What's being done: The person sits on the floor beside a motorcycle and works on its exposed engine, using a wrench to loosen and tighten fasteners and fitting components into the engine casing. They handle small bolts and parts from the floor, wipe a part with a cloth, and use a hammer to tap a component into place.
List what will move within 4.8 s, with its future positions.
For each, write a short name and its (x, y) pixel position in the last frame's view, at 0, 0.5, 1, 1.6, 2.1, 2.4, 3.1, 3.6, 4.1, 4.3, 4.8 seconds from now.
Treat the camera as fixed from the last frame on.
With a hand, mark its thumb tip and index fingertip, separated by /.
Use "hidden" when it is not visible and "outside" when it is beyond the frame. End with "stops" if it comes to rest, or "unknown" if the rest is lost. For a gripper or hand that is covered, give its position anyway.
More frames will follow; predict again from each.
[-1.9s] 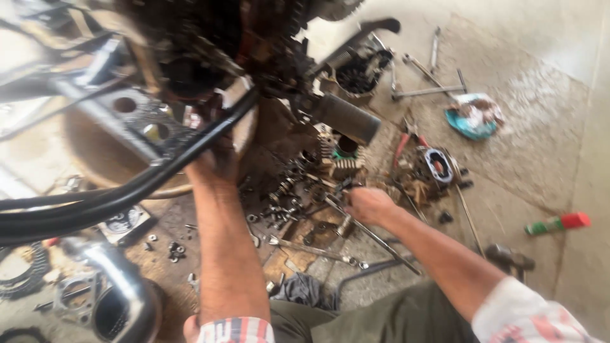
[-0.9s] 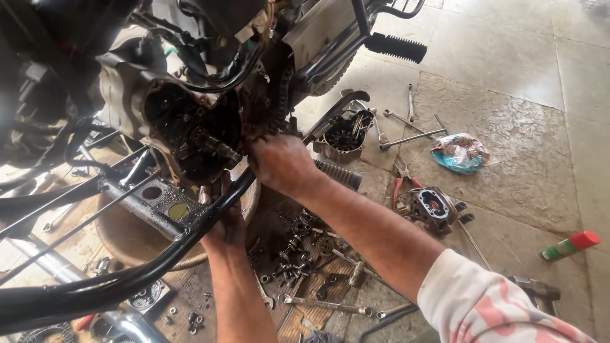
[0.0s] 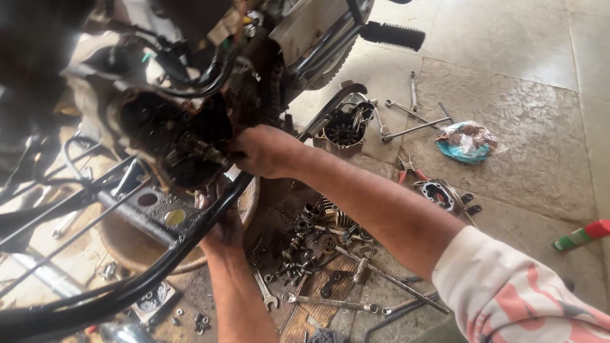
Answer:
dark hex key set: (235, 155) (305, 188) (371, 218) (374, 244) (355, 251) (362, 244) (346, 245) (343, 247) (380, 215) (373, 223) (356, 268)
left hand: (202, 198)/(201, 176) (212, 190)/(211, 185) (217, 225)/(215, 223) (313, 278)/(311, 269) (321, 273)/(318, 263) (318, 270)/(315, 260) (315, 271)/(311, 261) (311, 271)/(306, 261) (304, 279)/(298, 274) (302, 275)/(293, 264) (302, 266)/(295, 265)
right hand: (238, 161)/(227, 156) (253, 142)/(244, 130) (377, 228)/(364, 216) (394, 239)/(384, 226) (365, 263)/(364, 255) (381, 247)/(379, 238) (358, 242)/(358, 239) (358, 236)/(351, 232) (373, 216)/(371, 209) (366, 228)/(365, 221) (360, 271)/(363, 266)

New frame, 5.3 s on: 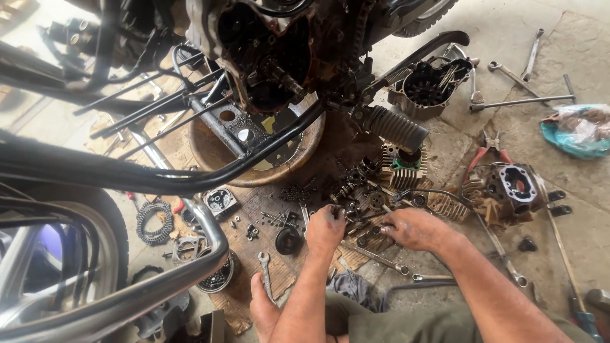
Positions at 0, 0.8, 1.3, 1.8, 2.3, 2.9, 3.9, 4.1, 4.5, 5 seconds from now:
left hand: (343, 212)/(336, 208) (294, 148)/(259, 125) (285, 133)/(255, 118) (289, 133)/(254, 123) (292, 131)/(259, 114) (286, 133)/(242, 95) (285, 140)/(241, 101) (286, 139)/(243, 98) (284, 140)/(248, 103) (281, 139)/(249, 107)
right hand: (383, 231)/(387, 220) (385, 236)/(391, 232) (394, 230)/(391, 230) (388, 233)/(395, 234) (387, 232)/(390, 233) (392, 232)/(396, 235) (399, 229)/(393, 232) (396, 231)/(393, 231) (391, 233)/(394, 233) (400, 233)/(393, 237)

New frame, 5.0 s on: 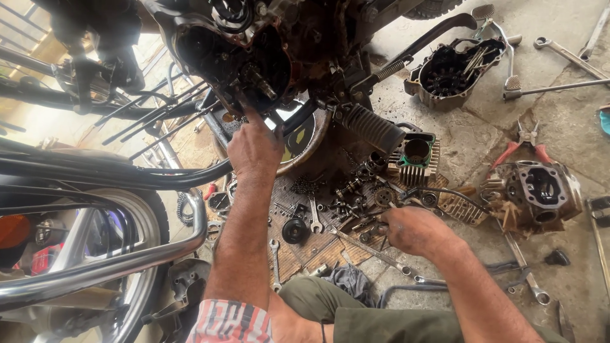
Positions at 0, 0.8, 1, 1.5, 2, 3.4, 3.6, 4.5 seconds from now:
left hand: (279, 129)/(241, 100) (265, 127)/(230, 117) (252, 116)/(221, 104) (255, 116)/(227, 99) (254, 116)/(224, 95) (250, 120)/(229, 100) (252, 120)/(236, 97) (252, 121)/(235, 100)
right hand: (397, 227)/(392, 231) (382, 227)/(389, 228) (385, 223)/(387, 229) (385, 225)/(390, 228) (390, 223)/(391, 229) (383, 234)/(389, 231) stops

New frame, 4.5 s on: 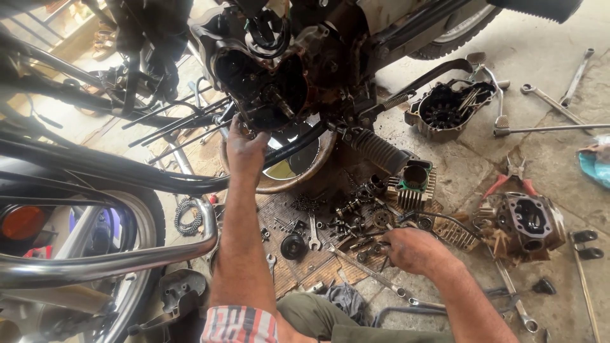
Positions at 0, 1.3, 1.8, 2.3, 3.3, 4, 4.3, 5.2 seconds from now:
left hand: (267, 132)/(253, 110) (270, 129)/(249, 107) (270, 133)/(255, 111) (269, 135)/(242, 113) (266, 140)/(237, 122) (268, 134)/(252, 111) (271, 133)/(261, 110) (265, 134)/(249, 113)

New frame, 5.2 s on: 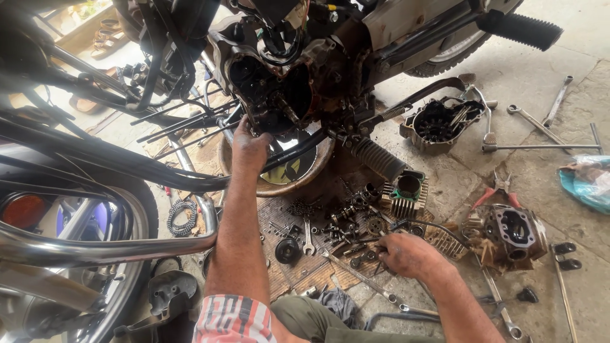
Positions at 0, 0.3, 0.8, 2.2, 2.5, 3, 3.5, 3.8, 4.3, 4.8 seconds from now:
dark hex key set: (376, 244) (388, 235) (411, 223) (423, 238) (407, 228) (400, 235) (414, 221) (361, 228) (357, 213) (340, 194)
small metal hex key: hidden hidden (303, 214) (273, 202) hidden hidden hidden (332, 223) (335, 215) (316, 211)
left hand: (270, 135)/(255, 114) (270, 138)/(248, 111) (313, 224)/(301, 206) (281, 203)/(279, 196) (330, 251)/(326, 248) (339, 266)/(337, 264) (327, 245)/(317, 243) (330, 224)/(332, 223) (342, 223)/(344, 222) (322, 214)/(321, 213)
right hand: (380, 258)/(385, 257) (389, 245)/(392, 245) (416, 231)/(420, 222) (423, 241)/(439, 245) (404, 240)/(415, 244) (397, 244)/(407, 245) (420, 222)/(426, 222) (366, 233)/(362, 224) (366, 208)/(366, 206) (346, 191)/(346, 189)

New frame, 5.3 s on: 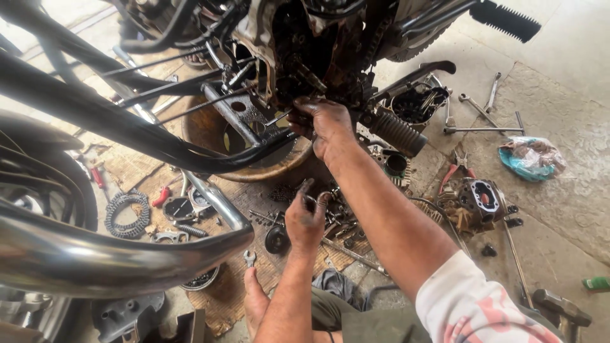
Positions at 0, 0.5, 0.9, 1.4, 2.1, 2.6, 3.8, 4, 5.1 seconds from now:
dark hex key set: (289, 113) (287, 105) (286, 106) (288, 105) (288, 108) (408, 192) outside outside hidden
grey cloth rag: (334, 284) (334, 284) (334, 284) (334, 284) (334, 284) (334, 284) (325, 261) (326, 247) (339, 243)
left hand: (327, 194)/(309, 180) (324, 195)/(311, 182) (324, 195)/(309, 183) (324, 194)/(311, 182) (323, 194)/(312, 181) (321, 198)/(309, 186) (320, 240)/(314, 239) (311, 218)/(300, 211) (310, 234)/(312, 221)
right hand: (300, 100)/(297, 99) (296, 97)/(291, 97) (290, 99)/(287, 98) (295, 104)/(293, 111) (294, 97)/(288, 103) (409, 199)/(423, 204) outside outside (378, 307)/(387, 259)

